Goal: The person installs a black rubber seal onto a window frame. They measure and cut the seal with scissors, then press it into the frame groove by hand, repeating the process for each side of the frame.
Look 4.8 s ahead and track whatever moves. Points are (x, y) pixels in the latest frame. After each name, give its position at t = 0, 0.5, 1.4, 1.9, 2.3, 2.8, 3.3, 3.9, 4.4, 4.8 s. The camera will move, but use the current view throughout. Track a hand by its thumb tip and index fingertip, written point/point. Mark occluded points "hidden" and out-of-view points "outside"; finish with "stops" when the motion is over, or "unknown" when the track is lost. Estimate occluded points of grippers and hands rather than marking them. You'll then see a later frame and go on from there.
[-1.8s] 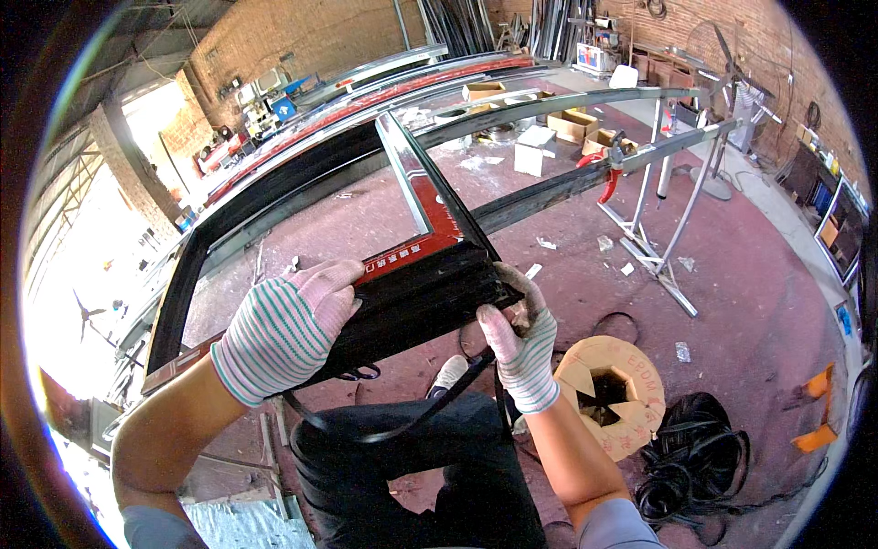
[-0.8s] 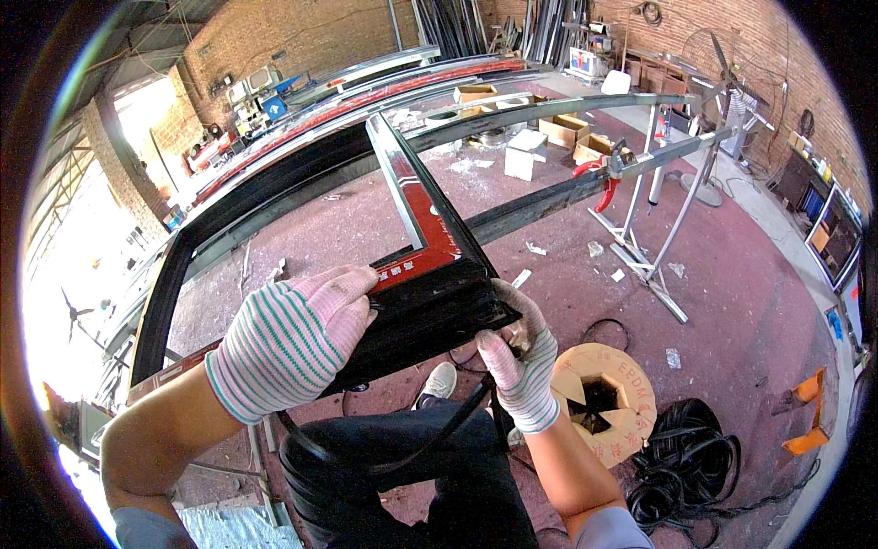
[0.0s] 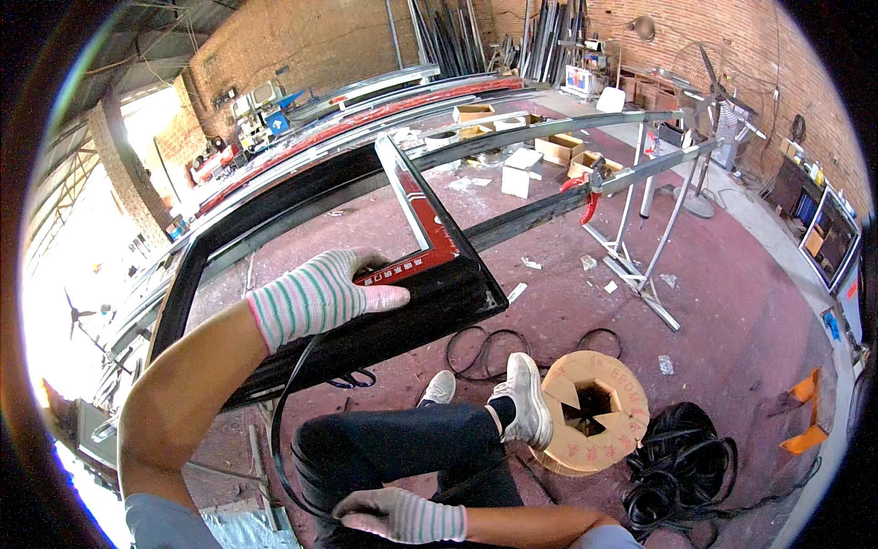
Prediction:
black window frame with red tape: (327, 272) (319, 274) (318, 290) (314, 290) (314, 283) (311, 285) (286, 296) (287, 281) (287, 275) (285, 273)
black rubber seal strip: (281, 460) (214, 485) (250, 464) (249, 451) (239, 448) (247, 446) (250, 429) (252, 442) (244, 439) (239, 438)
left hand: (404, 295)/(381, 274) (404, 291)/(380, 270) (382, 297)/(371, 287) (392, 286)/(366, 289) (415, 284)/(389, 276) (394, 290)/(375, 285) (348, 303)/(348, 299) (349, 311)/(346, 300) (341, 308)/(336, 292) (318, 315)/(322, 296)
right hand: (345, 522)/(339, 512) (256, 518)/(254, 509) (270, 489)/(269, 478) (262, 468)/(267, 470) (246, 460)/(254, 468) (258, 461)/(260, 457) (255, 448)/(259, 444) (244, 432)/(251, 432) (235, 424)/(242, 422) (228, 425)/(239, 424)

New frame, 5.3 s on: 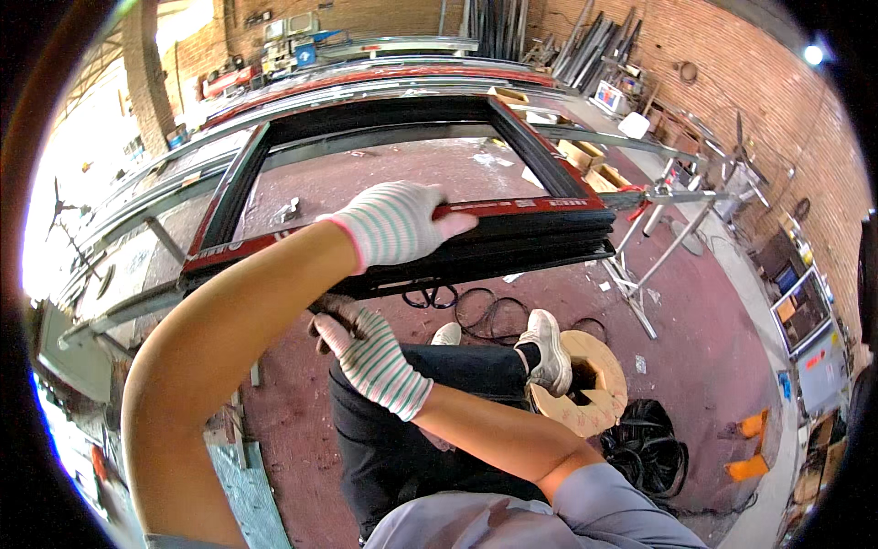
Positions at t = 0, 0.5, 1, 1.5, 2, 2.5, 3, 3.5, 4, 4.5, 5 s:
black window frame with red tape: (398, 206) (413, 201) (416, 199) (416, 197) (441, 206) (413, 220) stops
black rubber seal strip: (316, 310) (296, 315) (332, 285) (396, 259) (546, 280) (529, 323) (494, 305) (469, 287) (480, 296) (499, 309) (435, 282)
scissors with dark purple handles: hidden hidden hidden hidden hidden hidden hidden hidden (474, 360) (517, 399) (425, 410)
left hand: (475, 220)/(435, 217) (446, 224)/(408, 215) (363, 230)/(342, 223) (312, 252)/(287, 247) (462, 258)/(440, 236) (497, 426)/(510, 422) (396, 377)/(402, 383) (366, 336)/(377, 346) (366, 369)/(379, 349) (371, 397)/(387, 394) (314, 327)/(322, 331)
right hand: (319, 321)/(312, 313) (310, 331)/(304, 328) (359, 321)/(348, 327) (451, 274)/(428, 283) (534, 356)/(524, 357) (516, 450)/(498, 437) (429, 312)/(425, 305) (421, 301)/(425, 287) (451, 367)/(461, 364) (478, 431)/(481, 413) (415, 429)/(410, 434)

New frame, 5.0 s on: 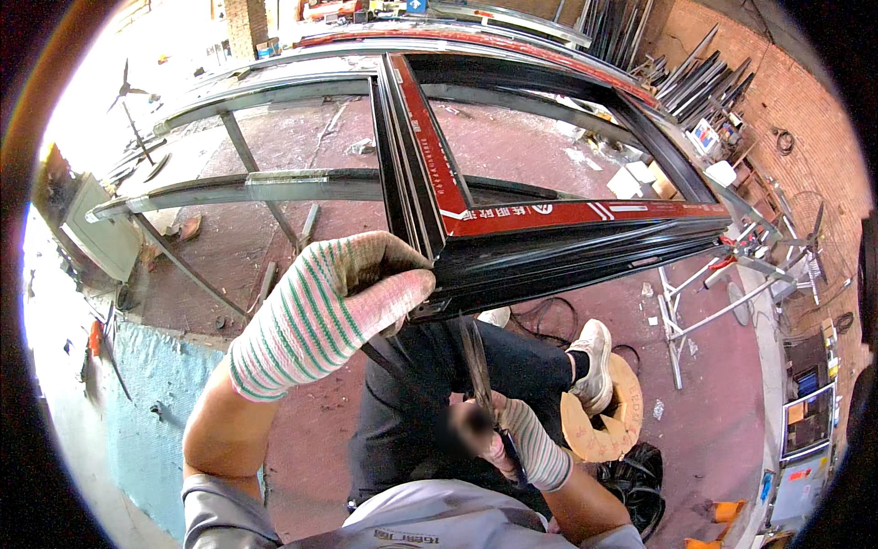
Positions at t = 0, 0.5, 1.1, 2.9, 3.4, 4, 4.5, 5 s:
black rubber seal strip: (528, 264) (522, 253) (524, 251) (630, 246) (630, 246) (630, 246) (611, 256) (614, 269)
long black rubber seal supply length: hidden hidden hidden (316, 459) (510, 487) (516, 482) stops
scissors with dark purple handles: (486, 398) (461, 385) (461, 374) (608, 410) (596, 407) (637, 344) (649, 298) (664, 316)
left hand: (423, 278)/(425, 285) (407, 264)/(411, 265) (407, 272)/(417, 264) (115, 310)/(123, 305) (464, 427)/(468, 415) (481, 472)/(480, 464) (505, 388)/(515, 375) (534, 301)/(542, 283)
right hand: (470, 416)/(460, 418) (444, 410)/(439, 409) (442, 395)/(440, 401) (588, 403)/(576, 422) (562, 407)/(566, 413) (589, 329)/(586, 338) (596, 268)/(598, 284) (604, 286)/(609, 298)

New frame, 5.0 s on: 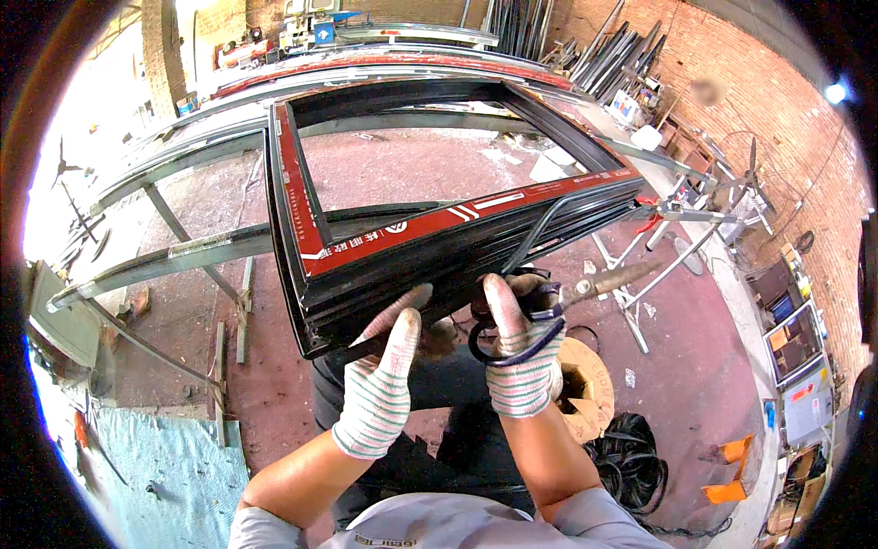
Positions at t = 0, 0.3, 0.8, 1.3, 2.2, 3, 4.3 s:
black rubber seal strip: (514, 261) (488, 297) (522, 247) (525, 250) (509, 257) stops
scissors with dark purple handles: (565, 296) (590, 309) (569, 365) (549, 375) (544, 378) (540, 387) (538, 389)
left hand: (413, 315)/(425, 295) (414, 288)/(442, 255) (523, 271)/(537, 274) (545, 284)/(536, 298) (540, 301)/(533, 313) (540, 309)/(530, 328) (540, 311)/(529, 329)
right hand: (490, 283)/(502, 293) (521, 297)/(530, 304) (543, 379)/(535, 373) (546, 368)/(532, 394) (530, 388)/(525, 404) (523, 410)/(509, 405) (523, 412)/(512, 414)

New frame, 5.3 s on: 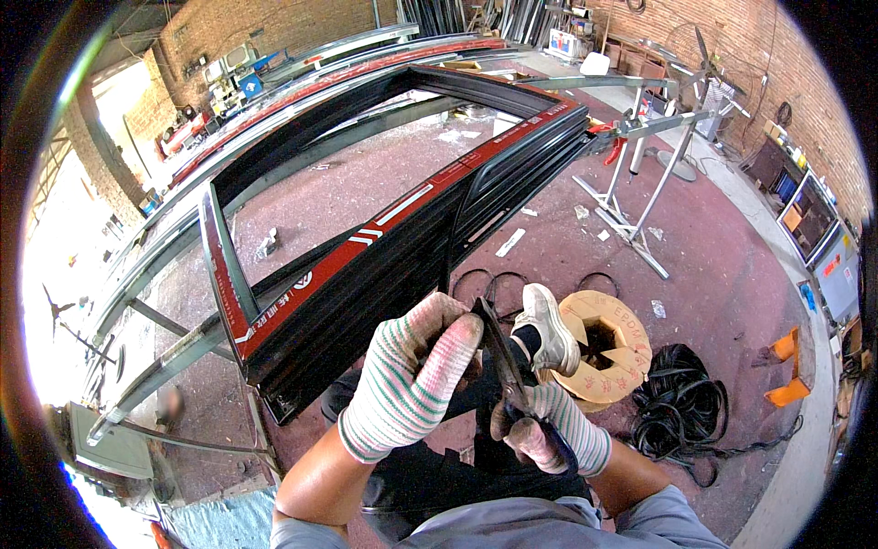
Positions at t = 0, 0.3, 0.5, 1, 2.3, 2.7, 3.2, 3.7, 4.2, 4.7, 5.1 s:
black rubber seal strip: (451, 258) (451, 257) (453, 255) (453, 258) (435, 268) (374, 340) (359, 336) (327, 369) (340, 282) hidden hidden
scissors with dark purple handles: (516, 393) (515, 392) (515, 393) (510, 396) (521, 386) (507, 357) hidden hidden hidden hidden hidden
left hand: (471, 321)/(473, 340) (469, 320)/(471, 340) (474, 321)/(474, 341) (465, 322)/(467, 345) (404, 319)/(428, 306) (354, 391)/(343, 367) (339, 401)/(340, 390) (333, 400)/(331, 380) (375, 425)/(377, 403) (433, 416)/(434, 405) (441, 419)/(441, 409)
right hand: (511, 432)/(478, 434) (510, 434)/(476, 434) (495, 439)/(488, 441) (486, 432)/(487, 436) (508, 402)/(491, 417) (482, 373)/(502, 372) (421, 325)/(421, 309) (388, 400)/(359, 385) (297, 338)/(279, 332) (291, 338)/(262, 310) (291, 342)/(247, 311)

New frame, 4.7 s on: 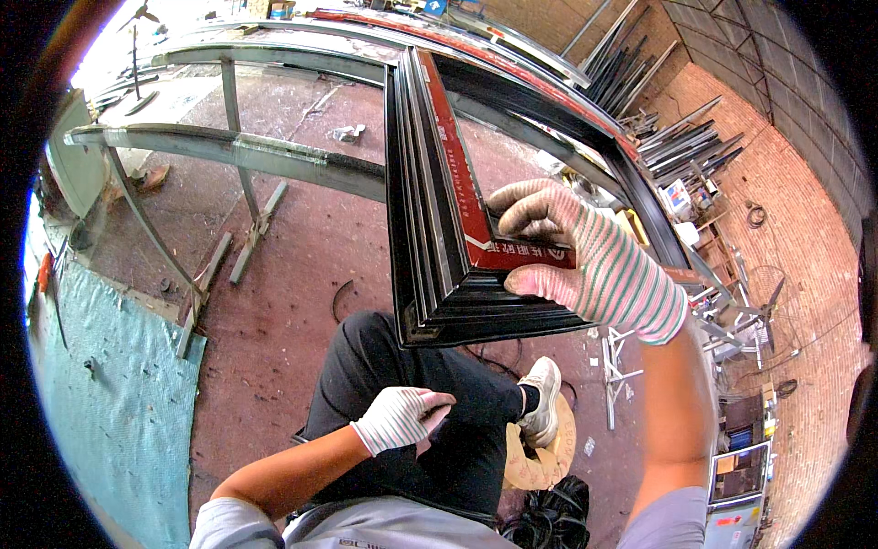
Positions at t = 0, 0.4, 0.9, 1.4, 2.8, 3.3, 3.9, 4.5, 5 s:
black window frame with red tape: (521, 217) (521, 218) (522, 216) (522, 223) (510, 230) (504, 232) (498, 226) (512, 193) (507, 193)
left hand: (445, 409)/(450, 399) (445, 415)/(449, 406) (445, 418)/(446, 409) (444, 421)/(445, 410) (442, 420)/(440, 411) (438, 421)/(437, 413) (443, 423)/(434, 424) (446, 418)/(441, 415) (445, 420)/(441, 416)
right hand: (511, 284)/(512, 238) (509, 287)/(487, 219) (482, 285)/(470, 205) (496, 293)/(506, 232) (554, 292)/(556, 246) (564, 287)/(562, 250) (582, 283)/(576, 247) (612, 276)/(615, 248) (617, 279)/(619, 244)

